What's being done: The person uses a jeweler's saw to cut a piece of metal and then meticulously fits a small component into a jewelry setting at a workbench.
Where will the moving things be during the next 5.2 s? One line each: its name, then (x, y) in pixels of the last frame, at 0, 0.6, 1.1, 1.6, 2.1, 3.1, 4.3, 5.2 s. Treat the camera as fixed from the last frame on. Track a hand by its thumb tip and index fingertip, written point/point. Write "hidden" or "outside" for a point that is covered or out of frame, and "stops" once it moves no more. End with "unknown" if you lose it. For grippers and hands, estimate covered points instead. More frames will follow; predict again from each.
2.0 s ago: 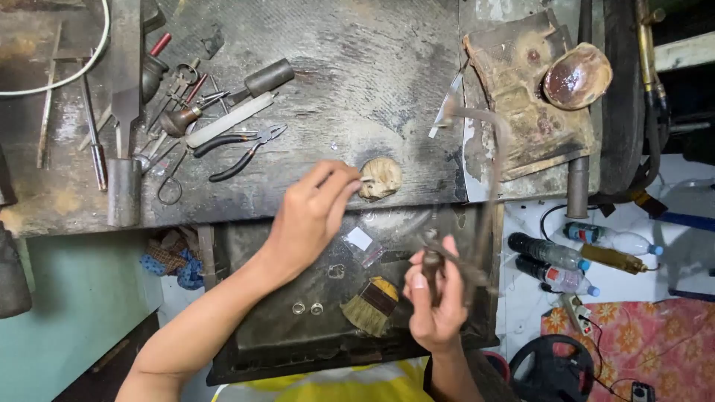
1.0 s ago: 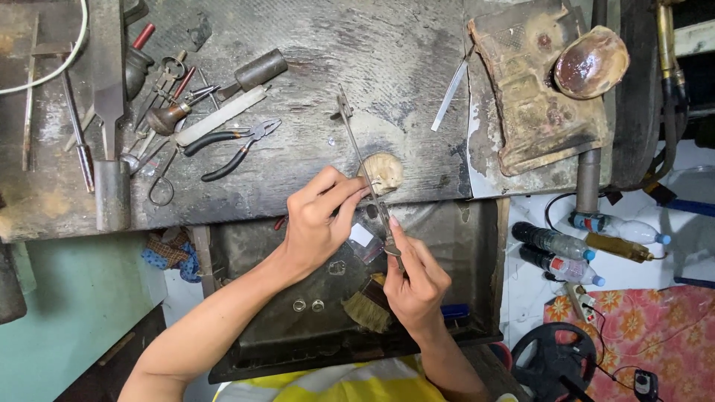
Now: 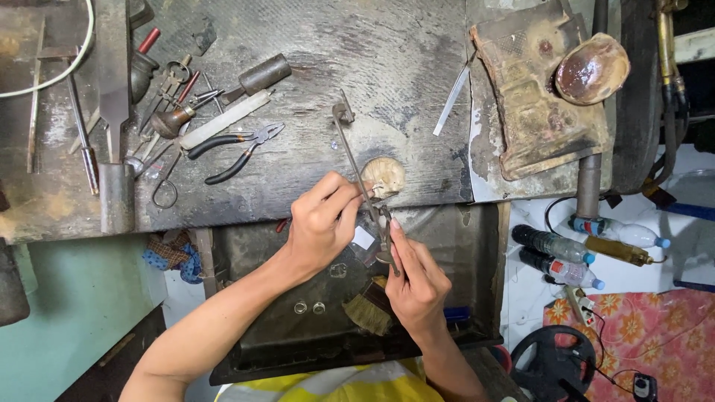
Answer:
jeweler's saw: (366, 195) (385, 220) (379, 201) (355, 202) (357, 202) (398, 236) (386, 210) (392, 232)
left hand: (358, 190)/(359, 199) (364, 191)/(364, 189) (368, 193)/(367, 186) (345, 193)/(363, 189) (369, 188)/(374, 191) (366, 190)/(367, 190) stops
right hand: (395, 245)/(394, 227) (403, 268)/(404, 251) (406, 252)/(402, 234) (389, 244)/(392, 226) (392, 242)/(386, 221) (414, 300)/(413, 301) (394, 259)/(399, 234) (404, 293)/(403, 270)

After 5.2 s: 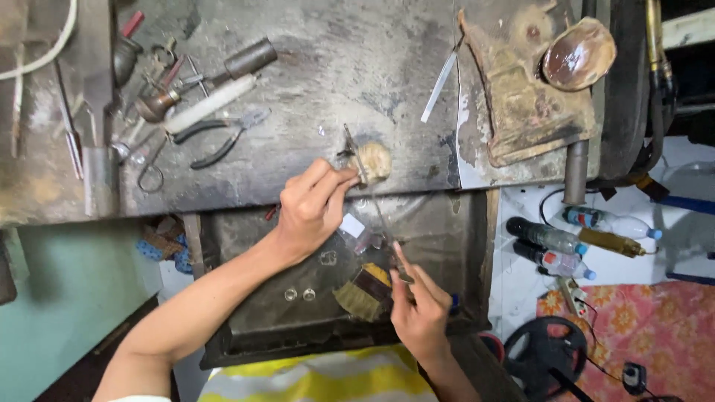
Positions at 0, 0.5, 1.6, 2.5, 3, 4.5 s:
jeweler's saw: (381, 218) (385, 193) (382, 213) (372, 190) (373, 196) (388, 218)
right hand: (392, 278)/(393, 255) (390, 255)/(393, 238) (398, 280)/(401, 257) (387, 249)/(389, 225) (388, 259)/(390, 233) (402, 288)/(408, 270)

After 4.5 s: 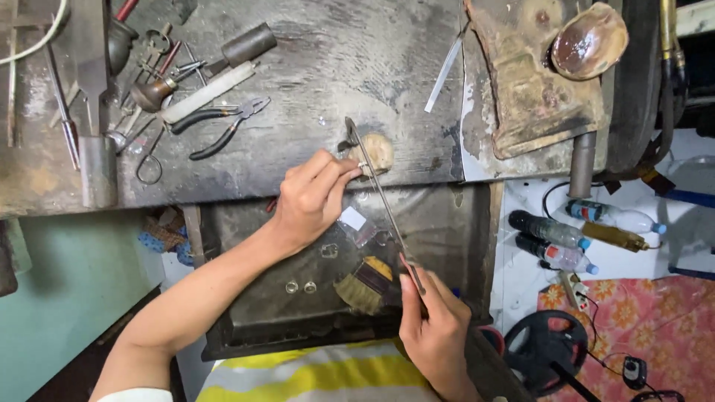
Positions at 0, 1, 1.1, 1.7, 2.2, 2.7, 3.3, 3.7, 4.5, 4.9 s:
jeweler's saw: (389, 212) (383, 191) (382, 190) (380, 188) (378, 202) (386, 211) (373, 181) (375, 190) (384, 208) (386, 204)
right hand: (402, 284)/(408, 265) (394, 257)/(393, 244) (393, 255)/(392, 243) (390, 255)/(389, 244) (393, 273)/(396, 248) (399, 281)/(398, 260) (381, 244)/(383, 223) (384, 255)/(391, 228) (398, 270)/(391, 257) (391, 265)/(392, 246)

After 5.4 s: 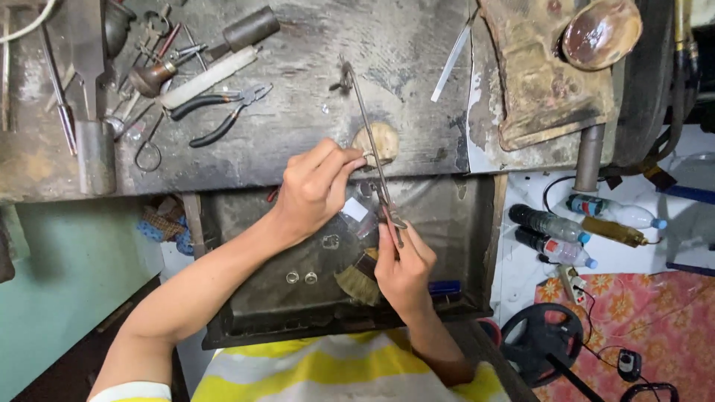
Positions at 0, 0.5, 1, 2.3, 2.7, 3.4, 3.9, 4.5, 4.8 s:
jeweler's saw: (377, 164) (388, 182) (384, 179) (379, 170) (372, 160) (380, 177) (393, 197) (379, 184) (371, 163)
right hand: (380, 230)/(383, 218) (395, 252)/(398, 256) (394, 246)/(396, 242) (385, 236)/(390, 227) (384, 234)/(387, 215) (390, 251)/(396, 228) (401, 269)/(402, 246) (388, 255)/(391, 221) (384, 230)/(388, 201)

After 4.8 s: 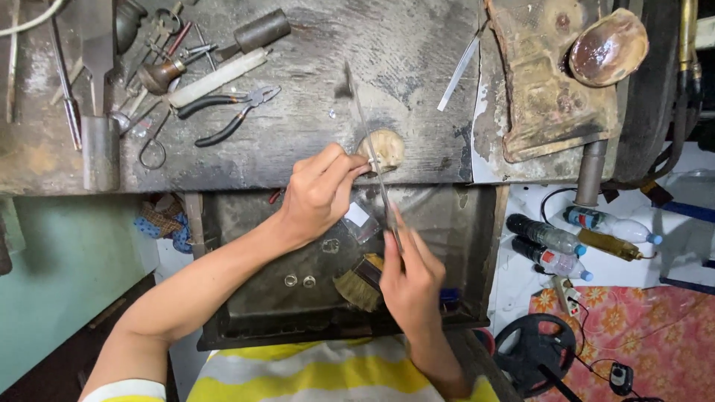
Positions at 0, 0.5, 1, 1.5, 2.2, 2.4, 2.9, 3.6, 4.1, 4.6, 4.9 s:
jeweler's saw: (377, 170) (394, 205) (380, 164) (386, 198) (389, 182) (385, 175) (378, 166) (390, 204) (390, 203) (380, 172) (381, 164)
right hand: (387, 237)/(392, 208) (404, 283)/(404, 254) (388, 234)/(389, 226) (393, 262)/(400, 231) (398, 259)/(400, 249) (395, 245)/(398, 231) (389, 240)/(391, 242) (397, 272)/(401, 243) (400, 269)/(403, 248) (390, 228)/(383, 238) (389, 246)/(392, 234)

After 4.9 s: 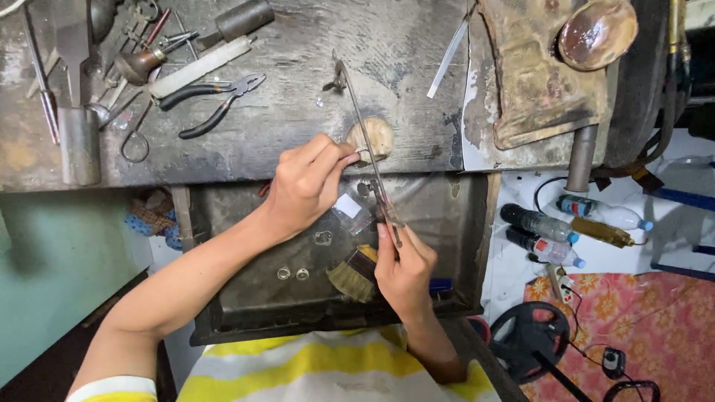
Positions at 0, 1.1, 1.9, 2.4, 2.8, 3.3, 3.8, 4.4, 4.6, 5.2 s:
jeweler's saw: (371, 159) (370, 165) (369, 162) (381, 197) (383, 208) (377, 183) (380, 195) (384, 173) (375, 167) (371, 168)
left hand: (355, 157)/(345, 166) (352, 159)/(357, 158) (353, 155)/(350, 157) (355, 158)/(352, 160) (355, 157)/(350, 159) (354, 156)/(349, 159) (354, 158)/(350, 161) (354, 156)/(360, 156) stops
right hand: (382, 240)/(384, 229) (394, 233)/(387, 218) (382, 233)/(383, 223) (392, 264)/(394, 233) (396, 276)/(397, 249) (388, 246)/(392, 228) (389, 257)/(396, 266) (407, 243)/(402, 223) (398, 234)/(393, 213) (390, 230)/(385, 212)

